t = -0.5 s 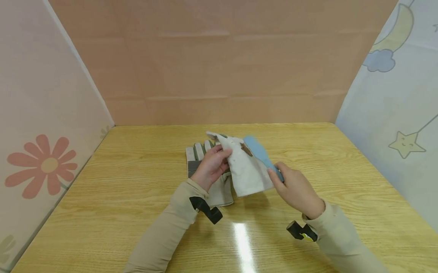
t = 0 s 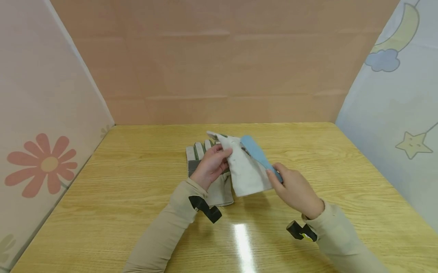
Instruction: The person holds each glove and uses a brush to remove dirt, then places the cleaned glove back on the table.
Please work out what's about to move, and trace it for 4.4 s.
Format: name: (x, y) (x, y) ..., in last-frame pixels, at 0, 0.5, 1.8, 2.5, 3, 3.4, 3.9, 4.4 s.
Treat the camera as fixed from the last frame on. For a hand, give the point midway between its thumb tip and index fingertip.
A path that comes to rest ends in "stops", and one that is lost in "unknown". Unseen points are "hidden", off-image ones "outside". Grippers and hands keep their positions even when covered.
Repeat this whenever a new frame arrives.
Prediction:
right hand: (272, 176) (269, 177) (272, 177) (271, 178) (278, 180) (271, 181) (275, 178) (278, 183)

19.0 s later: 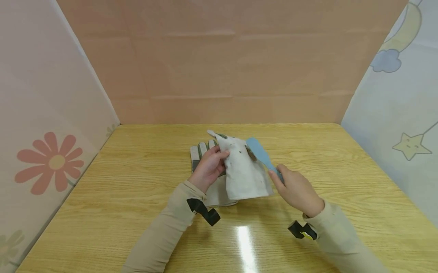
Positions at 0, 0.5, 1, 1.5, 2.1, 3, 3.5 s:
brown clump of dirt: (251, 154) (251, 155) (251, 156) (258, 154) (283, 169) stops

